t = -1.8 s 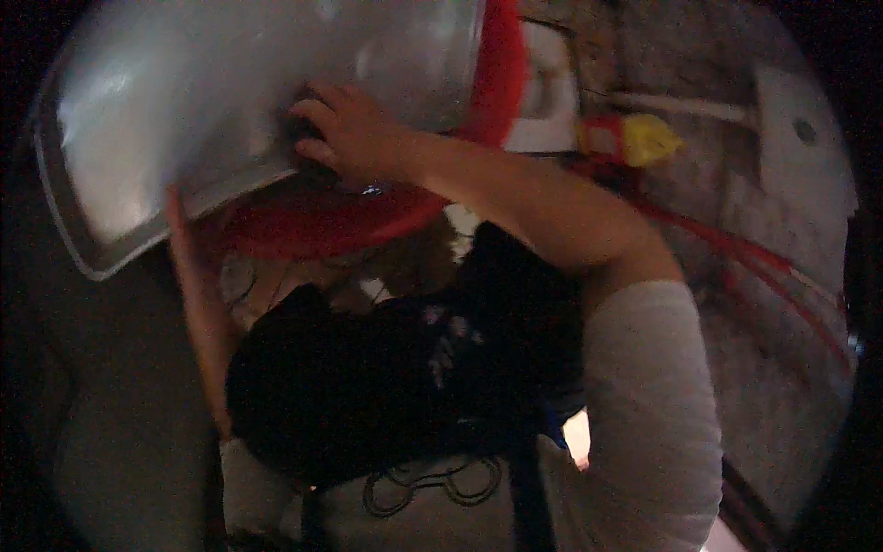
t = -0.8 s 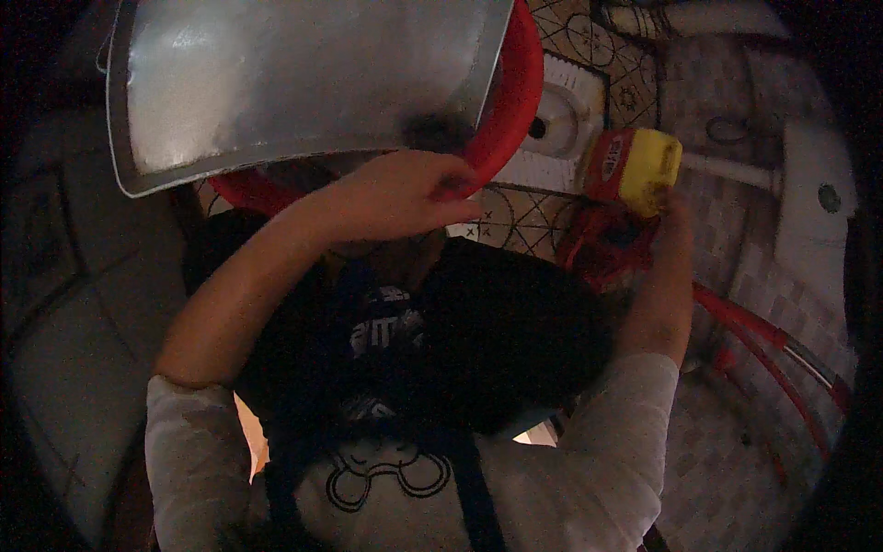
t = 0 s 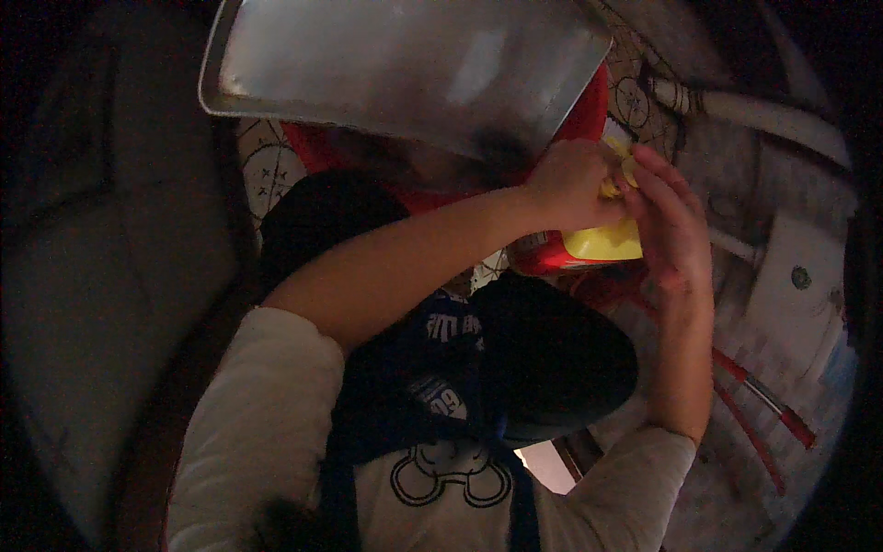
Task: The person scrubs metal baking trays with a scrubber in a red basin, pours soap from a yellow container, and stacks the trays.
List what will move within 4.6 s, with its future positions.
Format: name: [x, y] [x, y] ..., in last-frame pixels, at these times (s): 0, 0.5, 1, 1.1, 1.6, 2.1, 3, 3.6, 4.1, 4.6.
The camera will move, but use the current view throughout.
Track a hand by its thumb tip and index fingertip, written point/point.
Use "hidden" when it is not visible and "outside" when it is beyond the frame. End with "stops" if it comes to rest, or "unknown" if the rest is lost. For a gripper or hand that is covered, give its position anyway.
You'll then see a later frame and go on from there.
yellow soap jug with pump and red label: [586, 232] [585, 185] [540, 138] [537, 153] [520, 238] [529, 247] [547, 265] stops
left hand: [620, 212]/[614, 187] [593, 136]/[580, 102] [595, 121]/[608, 139] [621, 153]/[611, 160] [603, 253]/[597, 261] [602, 271]/[582, 279] [609, 272]/[597, 282] [602, 285]/[592, 291] stops
right hand: [646, 170]/[636, 149] [603, 170]/[631, 156] [614, 130]/[623, 127] [626, 92]/[644, 99] [555, 138]/[544, 117] [601, 142]/[568, 167] [605, 170]/[573, 192] [617, 181]/[585, 201] [616, 181]/[586, 198] [616, 183]/[589, 207]

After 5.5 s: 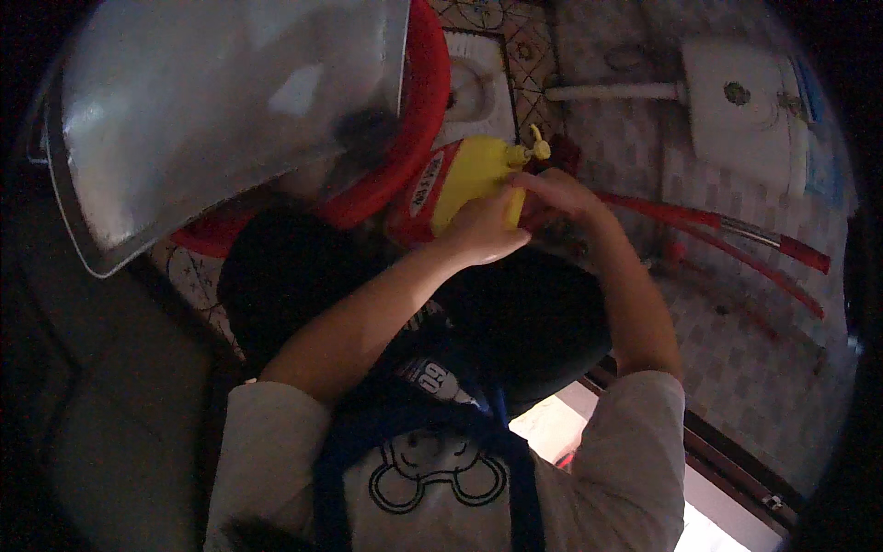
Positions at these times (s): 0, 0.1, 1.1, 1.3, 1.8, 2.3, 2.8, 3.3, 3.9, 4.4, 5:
large metal baking tray: [228, 90] [228, 90] [228, 90] [228, 90] [223, 89] [238, 66] [217, 81] [212, 105] [211, 109] [223, 88] [212, 89]
dark steel wool scrubber: [364, 131] [364, 131] [364, 131] [364, 131] [416, 87] [114, 203] [273, 153] [263, 149] [156, 184] [203, 163] [210, 146]
yellow soap jug with pump and red label: [458, 186] [458, 179] [607, 113] [612, 125] stops
left hand: [524, 236]/[517, 192] [515, 232]/[510, 190] [35, 289]/[54, 251] [106, 201]/[129, 197] [42, 260]/[59, 227] [59, 228]/[83, 191] [47, 266]/[83, 192] [87, 240]/[108, 205] [28, 263]/[35, 238] [31, 263]/[42, 238] [48, 256]/[38, 246]
right hand: [513, 178]/[517, 204] [506, 172]/[505, 198] [634, 130]/[644, 128] [552, 80]/[548, 62] [425, 95]/[406, 63] [88, 229]/[86, 182] [247, 180]/[232, 154] [234, 183]/[224, 160] [132, 266]/[99, 255] [180, 226]/[167, 215] [177, 205]/[157, 192]

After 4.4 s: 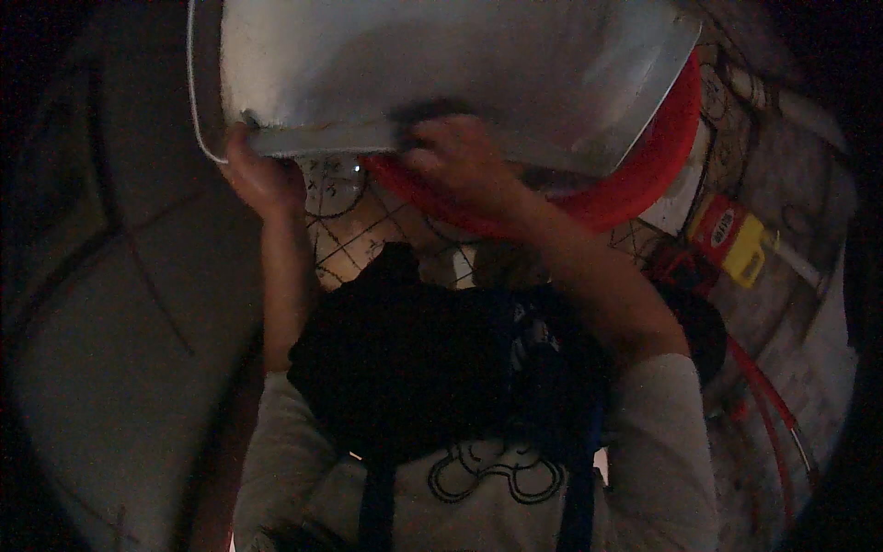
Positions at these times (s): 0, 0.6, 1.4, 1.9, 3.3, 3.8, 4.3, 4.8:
large metal baking tray: [441, 55] [428, 52] outside outside outside outside outside outside
dark steel wool scrubber: [428, 121] [435, 113] [319, 92] [292, 30] [319, 36] [231, 16] outside outside
left hand: [235, 130]/[247, 111] [252, 130]/[238, 116] [206, 94]/[241, 69] [226, 103]/[269, 71] [191, 74]/[219, 56] [186, 70]/[206, 53] [208, 73]/[211, 64] [194, 67]/[187, 71]
right hand: [420, 174]/[412, 161] [419, 156]/[406, 139] [333, 116]/[323, 75] [317, 41]/[273, 37] [357, 63]/[315, 60] [293, 3]/[241, 7] outside unknown

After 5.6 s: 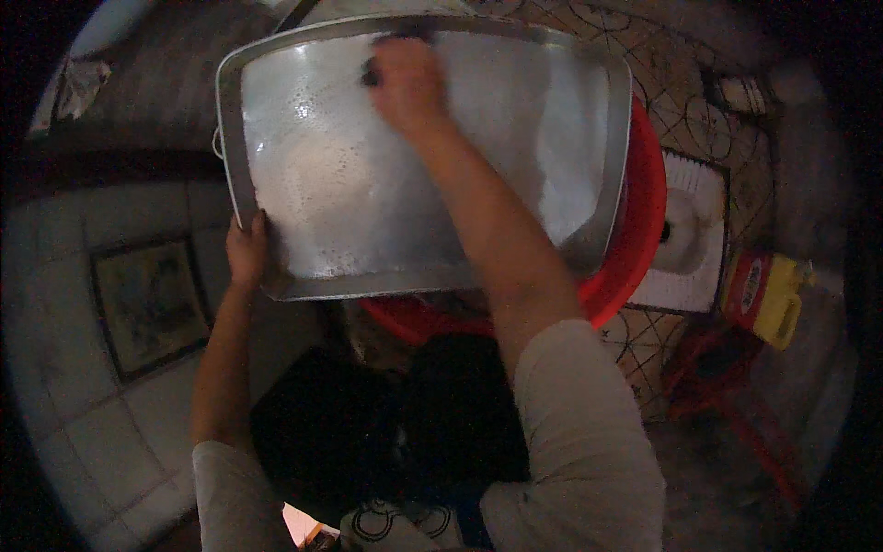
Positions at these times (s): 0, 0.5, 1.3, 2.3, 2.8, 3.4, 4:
large metal baking tray: [421, 159] [414, 159] [416, 162] [400, 168] [385, 153] [368, 163] [387, 155]
dark steel wool scrubber: [393, 58] [476, 66] [573, 124] [562, 194] [253, 197] [218, 81] [321, 30]
left hand: [257, 216]/[249, 213] [248, 226]/[242, 220] [250, 223]/[242, 218] [247, 240]/[242, 238] [274, 231]/[271, 216] [274, 245]/[274, 225] [262, 228]/[267, 224]
right hand: [399, 73]/[397, 47] [485, 76]/[493, 48] [559, 131]/[587, 104] [546, 183]/[581, 162] [280, 210]/[242, 202] [219, 86]/[230, 69] [324, 37]/[315, 19]

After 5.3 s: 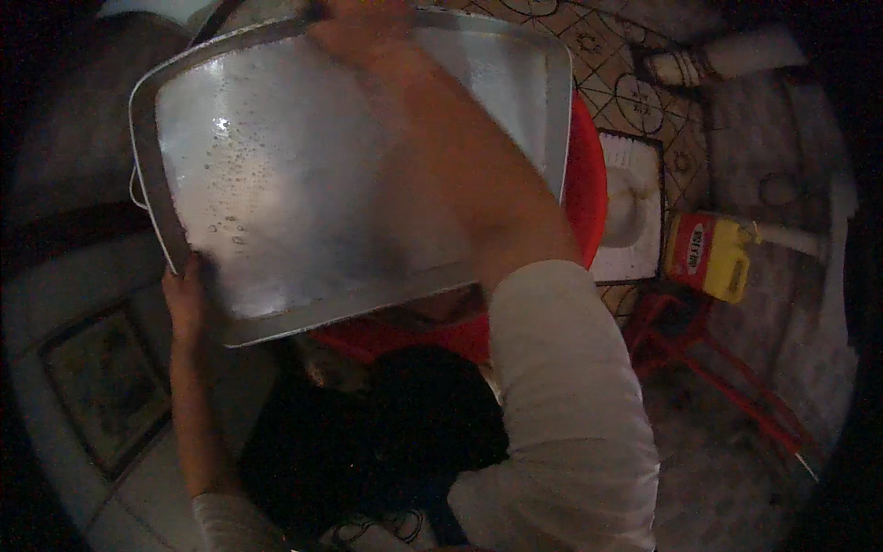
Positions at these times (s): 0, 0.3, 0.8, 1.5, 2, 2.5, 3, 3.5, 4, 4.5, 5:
large metal baking tray: [352, 172] [352, 168] [353, 163] [351, 183] [358, 190] [360, 196] [357, 194] [383, 196] [385, 198] [387, 197] [392, 203]
dark steel wool scrubber: [320, 14] [556, 45] [545, 85] [516, 210] [323, 274] [404, 265] [436, 258] [311, 269] [286, 274] [350, 257] [321, 286]
left hand: [192, 256]/[194, 251] [190, 254]/[191, 250] [191, 245]/[191, 242] [181, 246]/[177, 237] [198, 288]/[213, 276] [202, 282]/[212, 277] [205, 282]/[211, 280] [218, 272]/[226, 269] [232, 269]/[242, 274] [230, 278]/[235, 278] [233, 273]/[239, 272]
right hand: [329, 17]/outside [551, 39]/[568, 27] [553, 86]/[550, 69] [520, 211]/[527, 190] [335, 300]/[331, 267] [416, 309]/[400, 300] [429, 290]/[416, 278] [307, 315]/[303, 306] [286, 323]/[277, 314] [359, 301]/[338, 289] [348, 292]/[319, 283]

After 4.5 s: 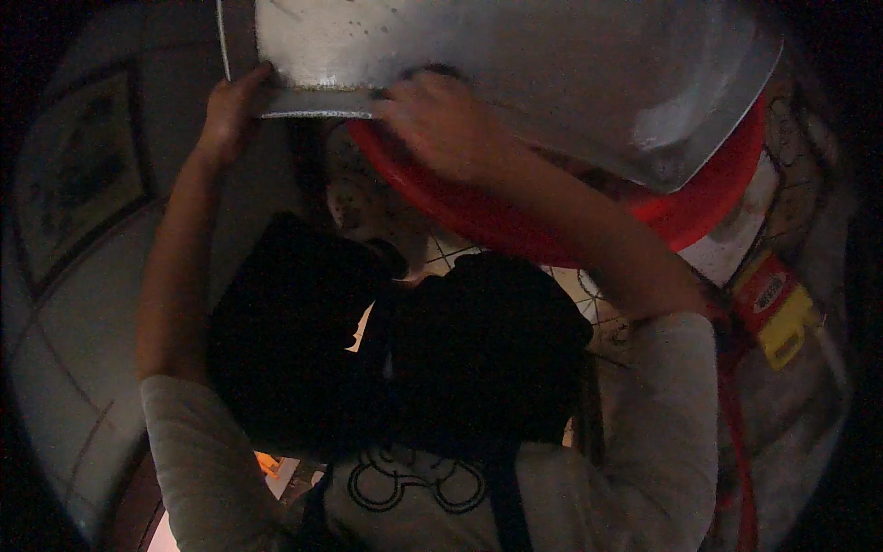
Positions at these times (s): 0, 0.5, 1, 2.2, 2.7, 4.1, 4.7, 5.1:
large metal baking tray: [497, 41] [506, 42] [512, 36] [537, 12] outside [466, 8] outside [434, 9]
dark steel wool scrubber: [428, 79] [374, 99] [382, 100] [547, 116] [390, 67] outside [273, 19] outside
left hand: [259, 76]/[266, 80] [261, 64]/[272, 68] [268, 60]/[278, 65] [300, 59]/[313, 64] [242, 30]/[322, 14] [286, 69]/[340, 49] [238, 102]/[320, 67] [237, 88]/[315, 43]
right hand: [417, 138]/[395, 112] [408, 119]/[373, 93] [420, 106]/[375, 81] [553, 134]/[551, 99] [392, 84]/[376, 56] outside [289, 31]/[261, 26] outside

